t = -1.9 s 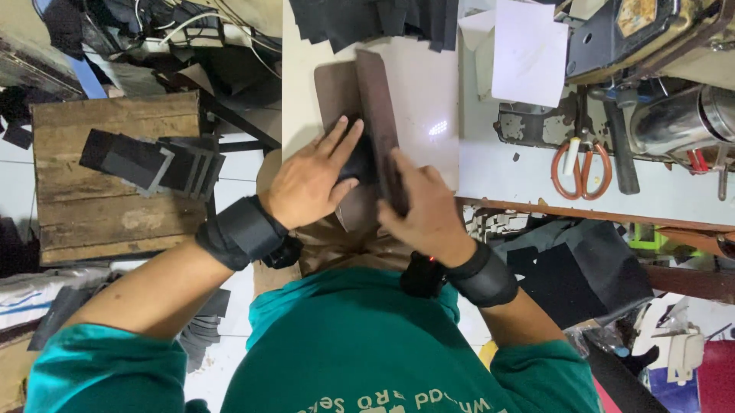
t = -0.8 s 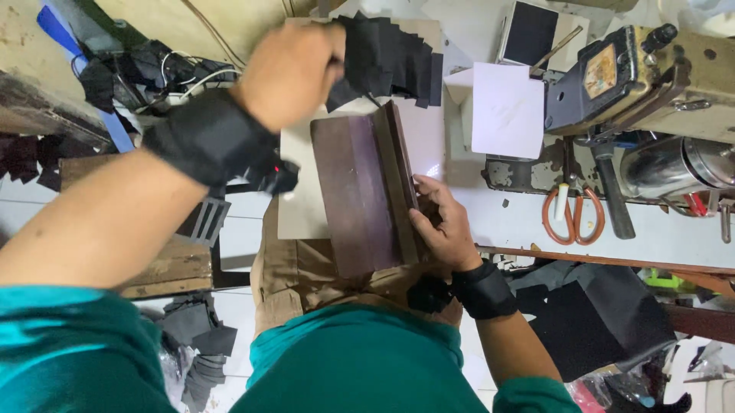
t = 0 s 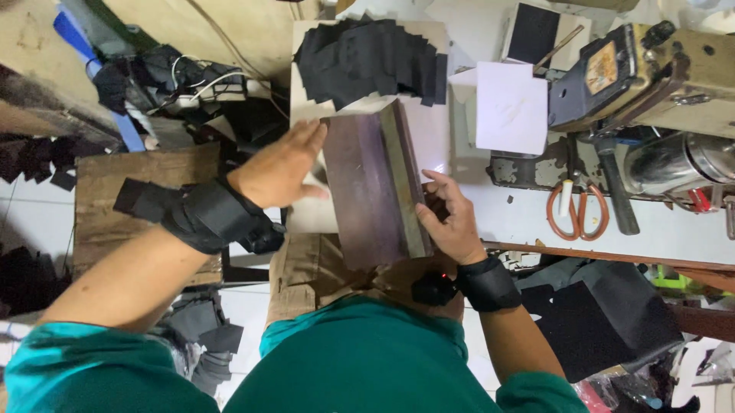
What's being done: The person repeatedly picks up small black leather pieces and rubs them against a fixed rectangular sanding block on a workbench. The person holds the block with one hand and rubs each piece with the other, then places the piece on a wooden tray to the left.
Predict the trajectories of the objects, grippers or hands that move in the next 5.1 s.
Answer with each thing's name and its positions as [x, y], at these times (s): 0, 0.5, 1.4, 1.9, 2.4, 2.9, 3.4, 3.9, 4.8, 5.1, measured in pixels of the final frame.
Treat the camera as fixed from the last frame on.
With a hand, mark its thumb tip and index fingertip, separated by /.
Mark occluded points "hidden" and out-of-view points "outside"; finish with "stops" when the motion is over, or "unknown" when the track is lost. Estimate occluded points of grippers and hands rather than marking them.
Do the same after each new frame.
brown hinged rectangular block: [377, 186] [374, 180] [372, 179] [373, 176] [371, 180] [364, 174] [369, 175] stops
small black leather piece: [161, 202] [161, 202] [161, 202] [161, 202] [161, 202] [161, 202] [161, 202] [156, 208] [146, 220] [145, 221]
left hand: [323, 191]/[320, 126] [321, 220]/[316, 147] [321, 221]/[311, 147] [320, 218]/[316, 142] [320, 209]/[315, 138] [321, 209]/[314, 137] [321, 214]/[314, 144] [184, 187]/[183, 179] [152, 211]/[150, 195] [145, 199]/[143, 189]
right hand: [419, 206]/[426, 171] [419, 201]/[422, 171] [416, 196]/[416, 168] [414, 196]/[419, 169] [403, 193]/[404, 167] [401, 198]/[403, 166] [405, 200]/[405, 173] [402, 203]/[400, 181] stops

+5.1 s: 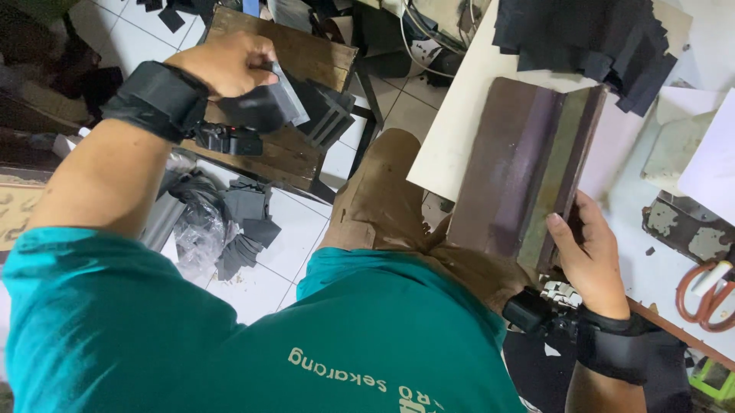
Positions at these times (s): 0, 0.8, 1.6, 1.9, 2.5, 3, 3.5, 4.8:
small black leather piece: [266, 103] [503, 190] [523, 187] [526, 188] [496, 181] [504, 176] [512, 172] hidden
left hand: [273, 79]/[273, 66] [536, 174]/[539, 158] [517, 209]/[535, 169] [518, 215]/[533, 170] [486, 197]/[505, 155] [490, 197]/[515, 175] [487, 186]/[502, 142] [389, 21]/[384, 13]
right hand: [552, 217]/[559, 190] [557, 217]/[598, 174] [536, 220]/[614, 178] [544, 229]/[601, 178] [497, 236]/[529, 194] [477, 237]/[518, 194] [560, 227]/[610, 186] [554, 221]/[572, 196]

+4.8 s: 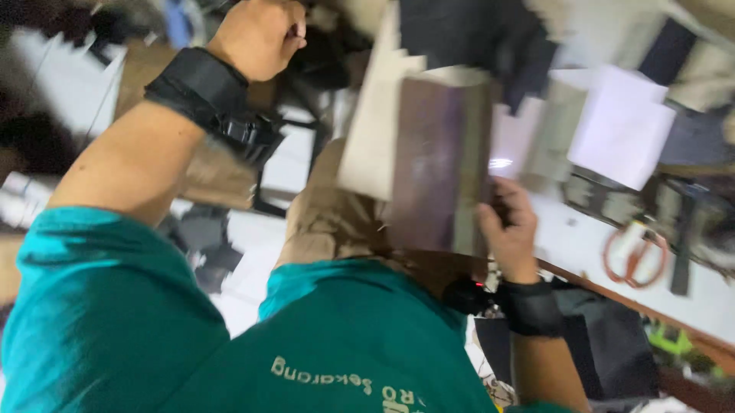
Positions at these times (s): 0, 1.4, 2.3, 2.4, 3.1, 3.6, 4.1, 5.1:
brown hinged rectangular block: [443, 166] [428, 169] [429, 165] [428, 164] [433, 164] [427, 166] [425, 169] [432, 161]
small black leather piece: hidden hidden hidden hidden [219, 143] [260, 124] [299, 113] [428, 176]
left hand: [300, 44]/[294, 37] [247, 137]/[259, 114] [239, 137]/[256, 112] [244, 145]/[261, 116] [229, 137]/[219, 117] [264, 127]/[274, 113] [303, 96]/[307, 87] [418, 203]/[431, 167]
right hand: [481, 208]/[492, 183] [493, 143]/[502, 115] [456, 192]/[467, 179] [455, 192]/[466, 180] [454, 190]/[466, 179] [449, 199]/[460, 183] [452, 206]/[479, 165] [435, 214]/[495, 170]

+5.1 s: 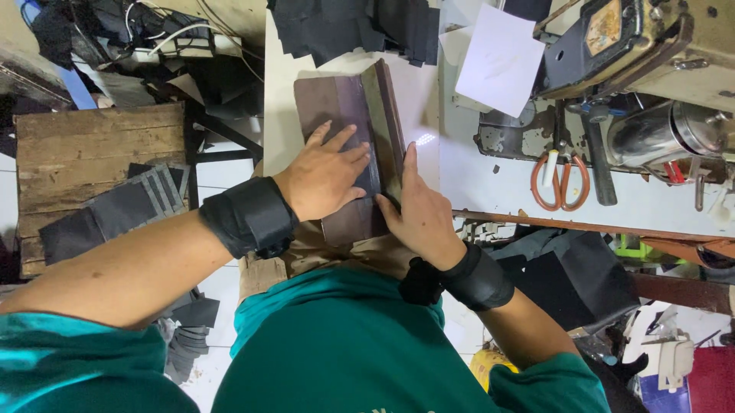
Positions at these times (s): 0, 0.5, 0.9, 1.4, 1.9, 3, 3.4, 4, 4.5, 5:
brown hinged rectangular block: [358, 151] [355, 151] [355, 154] [352, 154] [350, 158] [362, 159] [357, 163] [364, 154] [378, 155] [377, 159]
small black leather piece: [362, 166] [366, 176] [369, 180] [350, 200] [345, 193] outside outside hidden hidden hidden
left hand: [360, 195]/[363, 156] [369, 201]/[363, 157] [369, 202]/[364, 162] [335, 198]/[357, 160] [345, 198]/[351, 159] outside [320, 15]/[337, 1] [107, 210]/[93, 202] [162, 216]/[140, 186] [171, 218]/[146, 187]
right hand: [380, 200]/[419, 141] [387, 204]/[412, 140] [391, 216]/[390, 152] [350, 228]/[359, 180] [352, 228]/[362, 178] [407, 188]/[415, 147] [405, 190]/[411, 150] [409, 187]/[410, 155] [418, 185]/[414, 158] [418, 188]/[414, 161]

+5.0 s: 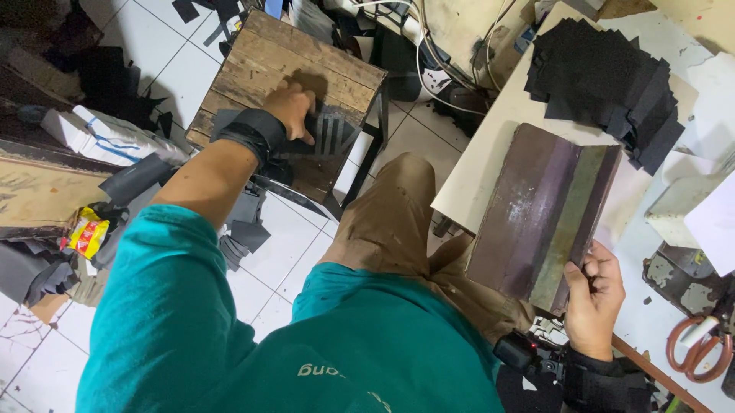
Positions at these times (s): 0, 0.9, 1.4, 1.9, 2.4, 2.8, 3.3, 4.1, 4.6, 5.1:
brown hinged rectangular block: [544, 218] [548, 213] [546, 212] [546, 211] [556, 206] [549, 202] [543, 201] [562, 205] [534, 207] [538, 204]
small black leather piece: [305, 126] [296, 126] [297, 143] [435, 133] [527, 207] [533, 206] [531, 207] [527, 218] [509, 220] [513, 200]
left hand: [311, 144]/[307, 106] [301, 131]/[294, 99] [308, 143]/[305, 123] [448, 139]/[444, 115] [551, 207]/[569, 183] [543, 207]/[568, 173] [514, 224]/[537, 197] [516, 232]/[535, 198] [505, 212]/[533, 191] [501, 212]/[545, 164]
right hand: [571, 267]/[583, 242] [573, 263]/[585, 240] [571, 259]/[582, 238] [569, 256]/[584, 232] [569, 254]/[598, 223] [554, 247]/[608, 219] [535, 243]/[613, 220] [554, 263]/[587, 212] [498, 254]/[535, 222] [520, 255]/[560, 217]

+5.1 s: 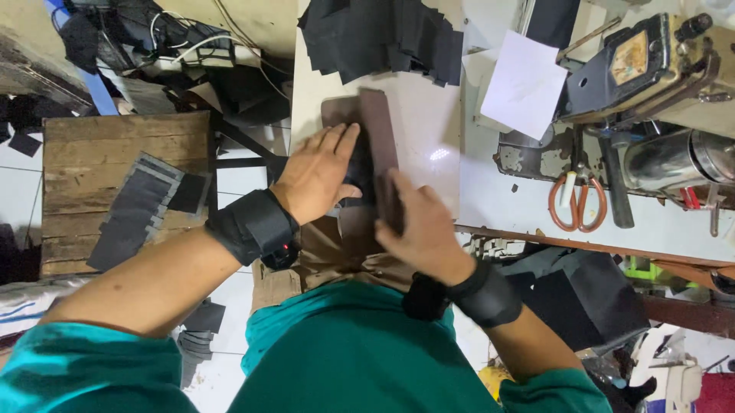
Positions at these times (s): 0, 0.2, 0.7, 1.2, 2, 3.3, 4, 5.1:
brown hinged rectangular block: [365, 172] [376, 169] [382, 171] [385, 176] [394, 171] [392, 196] stops
small black leather piece: [356, 178] [368, 177] [369, 164] [379, 181] [411, 39] [506, 56] outside hidden
small black leather piece: [277, 169] [277, 169] [277, 169] [313, 195] [374, 155] [413, 118] [426, 188] [427, 185]
left hand: [355, 193]/[359, 132] [354, 189]/[351, 132] [357, 162]/[359, 146] [376, 185]/[379, 176] [408, 42]/[410, 27] [491, 40]/[500, 22] outside [368, 104]/[384, 83]
right hand: [383, 224]/[395, 171] [420, 204]/[435, 156] [419, 201]/[430, 159] [417, 205]/[429, 162] [420, 202]/[429, 164] [424, 138]/[436, 111] [442, 196]/[444, 199] [455, 195]/[454, 189]

